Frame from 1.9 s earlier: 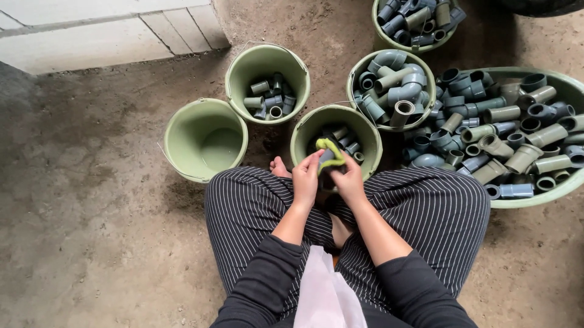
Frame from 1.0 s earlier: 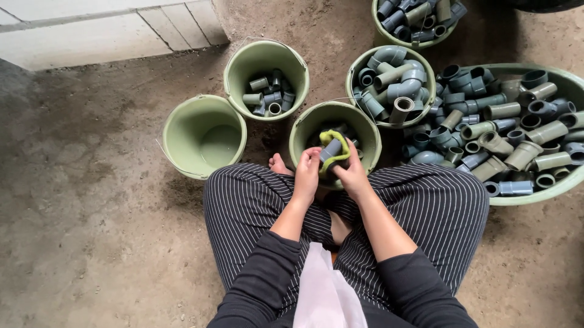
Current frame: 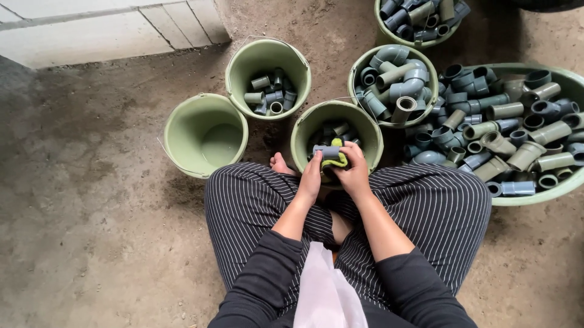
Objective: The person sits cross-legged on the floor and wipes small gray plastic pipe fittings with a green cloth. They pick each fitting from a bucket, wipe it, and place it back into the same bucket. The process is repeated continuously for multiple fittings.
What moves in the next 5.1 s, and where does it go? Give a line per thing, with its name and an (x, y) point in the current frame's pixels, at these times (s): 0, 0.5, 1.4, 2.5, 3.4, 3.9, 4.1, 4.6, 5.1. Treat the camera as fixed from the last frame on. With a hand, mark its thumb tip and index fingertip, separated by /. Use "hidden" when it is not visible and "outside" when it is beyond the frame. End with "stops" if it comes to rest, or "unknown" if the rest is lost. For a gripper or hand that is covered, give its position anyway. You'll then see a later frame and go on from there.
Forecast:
green and black cloth: (339, 157) (339, 159) (329, 159) (334, 167) (346, 151) (397, 138) (382, 144) (357, 152) (359, 156)
blue-gray pipe fitting: (326, 152) (325, 150) (322, 160) (325, 165) (284, 79) stops
left hand: (321, 152)/(328, 150) (331, 153)/(324, 139) (309, 148)/(314, 137) (314, 152)/(318, 142) (295, 113)/(277, 101) (314, 150)/(313, 152) (323, 159)/(317, 159) (324, 158)/(316, 153) (318, 141)/(307, 134)
right hand: (330, 165)/(337, 151) (340, 151)/(334, 154) (324, 170)/(328, 161) (332, 165)/(331, 155) (360, 136)/(350, 136) (386, 147)/(382, 144) (373, 150)/(373, 143) (346, 153)/(354, 139) (342, 161)/(352, 141)

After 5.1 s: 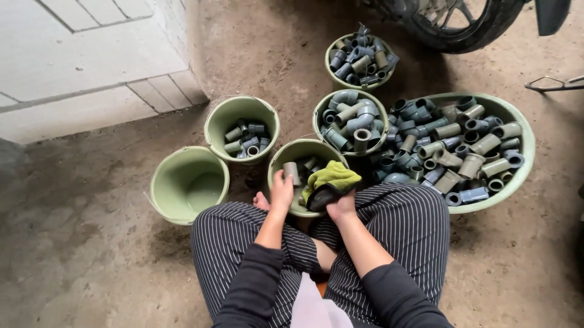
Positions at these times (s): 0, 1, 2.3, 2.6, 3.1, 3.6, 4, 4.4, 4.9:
green and black cloth: (329, 183) (313, 182) (311, 182) (319, 183) (324, 187) (313, 188) (314, 196) (312, 191) (314, 190)
olive-gray collared pipe fitting: (291, 173) hidden hidden (311, 184) (310, 186) (299, 184) (306, 184) (298, 180) (300, 180)
left hand: (290, 174)/(281, 170) (304, 187)/(306, 192) (302, 189)/(300, 191) (311, 191)/(303, 184) (315, 190)/(307, 184) (296, 182)/(294, 184) (309, 188)/(296, 182) (293, 181)/(291, 181) (288, 176)/(299, 181)
right hand: (315, 190)/(321, 171) (313, 179)/(310, 181) (311, 184)/(319, 174) (326, 174)/(315, 186) (324, 167)/(319, 178) (311, 191)/(310, 175) (305, 193)/(306, 192) (314, 185)/(308, 183) (320, 174)/(314, 182)

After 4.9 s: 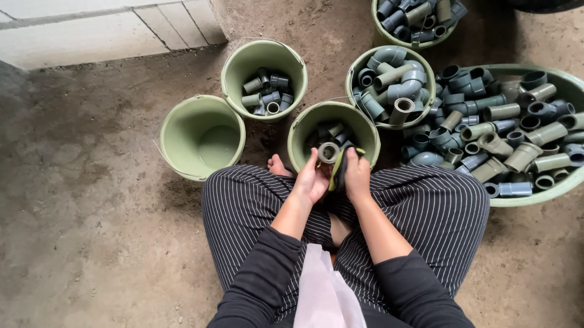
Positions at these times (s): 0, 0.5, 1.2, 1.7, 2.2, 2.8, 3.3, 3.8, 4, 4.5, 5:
green and black cloth: (342, 165) (338, 153) (357, 156) (339, 154) (356, 156) (338, 166) (357, 156) (364, 151) (353, 157) (346, 168) (355, 160)
olive-gray collared pipe fitting: (328, 153) (321, 155) (334, 158) (333, 152) (342, 160) (327, 161) (343, 156) (347, 155) (338, 156) (282, 118) (262, 81)
left hand: (316, 147)/(326, 154) (326, 153)/(322, 151) (329, 157)/(319, 151) (324, 149)/(331, 140) (342, 162)/(333, 152) (314, 149)/(318, 161) (346, 168)/(340, 150) (347, 166)/(337, 150) (331, 157)/(328, 145) (268, 123)/(285, 127) (312, 138)/(307, 127)
right hand: (353, 148)/(343, 156) (331, 154)/(336, 148) (356, 142)/(348, 146) (318, 166)/(341, 141) (359, 143)/(361, 147) (324, 169)/(326, 160) (357, 141)/(346, 146) (371, 139)/(359, 141) (356, 138)/(350, 144) (373, 137)/(361, 147) (377, 134)/(367, 140)

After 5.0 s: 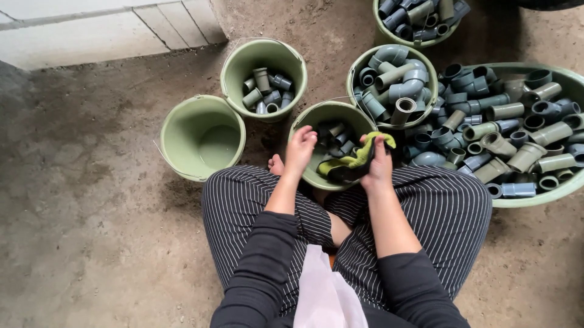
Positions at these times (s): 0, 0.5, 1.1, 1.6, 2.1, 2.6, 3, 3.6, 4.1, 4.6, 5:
green and black cloth: (357, 160) (422, 153) (387, 149) (337, 167) (345, 167) (361, 166) (341, 168) (347, 170) stops
small olive-gray pipe fitting: hidden hidden hidden hidden (334, 167) (350, 164) (331, 161) (337, 163) (337, 162) (342, 161) (339, 158)
left hand: (314, 137)/(308, 126) (327, 163)/(330, 161) (338, 162)/(332, 165) (332, 159)/(338, 148) (337, 165)/(335, 158) (351, 170)/(348, 156) (325, 160)/(328, 150) (323, 159)/(326, 158) (340, 162)/(335, 167) (341, 166)/(342, 149) (336, 165)/(335, 148)
right hand: (380, 135)/(369, 140) (451, 143)/(441, 119) (396, 131)/(383, 121) (331, 165)/(331, 147) (350, 153)/(351, 162) (352, 153)/(344, 158) (338, 161)/(330, 161) (351, 155)/(346, 155) (353, 150)/(347, 149) (349, 155)/(342, 157) (343, 155)/(336, 157)

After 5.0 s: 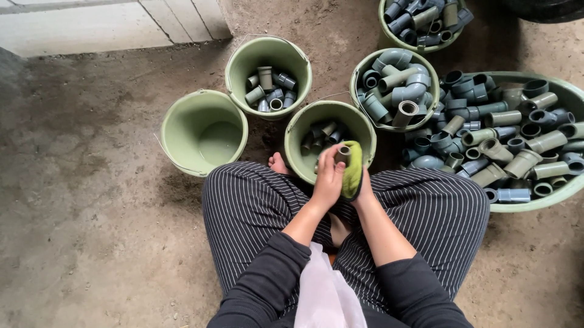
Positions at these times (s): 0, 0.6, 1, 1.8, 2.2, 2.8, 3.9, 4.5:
green and black cloth: (352, 169) (348, 172) (348, 161) (344, 168) (339, 165) (340, 169) (410, 146) (378, 148)
small olive-gray pipe fitting: (342, 156) (342, 160) (341, 159) (335, 171) (331, 166) hidden (289, 65) (289, 65)
left hand: (341, 162)/(340, 146) (343, 159)/(346, 148) (348, 167)/(337, 157) (332, 157)/(339, 170) (328, 151)/(329, 169) (331, 157)/(332, 172) (329, 146)/(323, 147) (328, 172)/(326, 169)
right hand: (346, 153)/(339, 155) (346, 155)/(340, 160) (345, 151)/(340, 152) (344, 152)/(343, 166) (346, 159)/(338, 154) (346, 160)/(346, 165) (364, 154)/(352, 150) (385, 202)/(376, 193)

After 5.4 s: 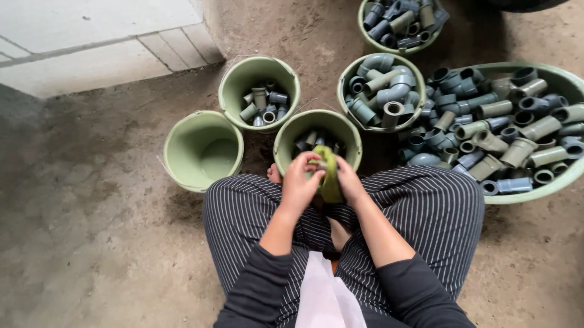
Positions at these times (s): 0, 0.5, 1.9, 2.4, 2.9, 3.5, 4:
green and black cloth: (328, 175) (327, 176) (329, 169) (318, 169) (324, 163) (319, 175) (324, 181)
left hand: (323, 172)/(320, 156) (323, 176)/(322, 152) (308, 156)/(315, 152) (303, 159)/(309, 148) (314, 159)/(323, 151) (303, 167)/(320, 171) (311, 171)/(318, 177)
right hand: (329, 169)/(323, 155) (330, 158)/(322, 164) (334, 151)/(328, 149) (320, 173)/(316, 174) (329, 158)/(325, 150) (321, 179)/(313, 173) (325, 184)/(325, 178)

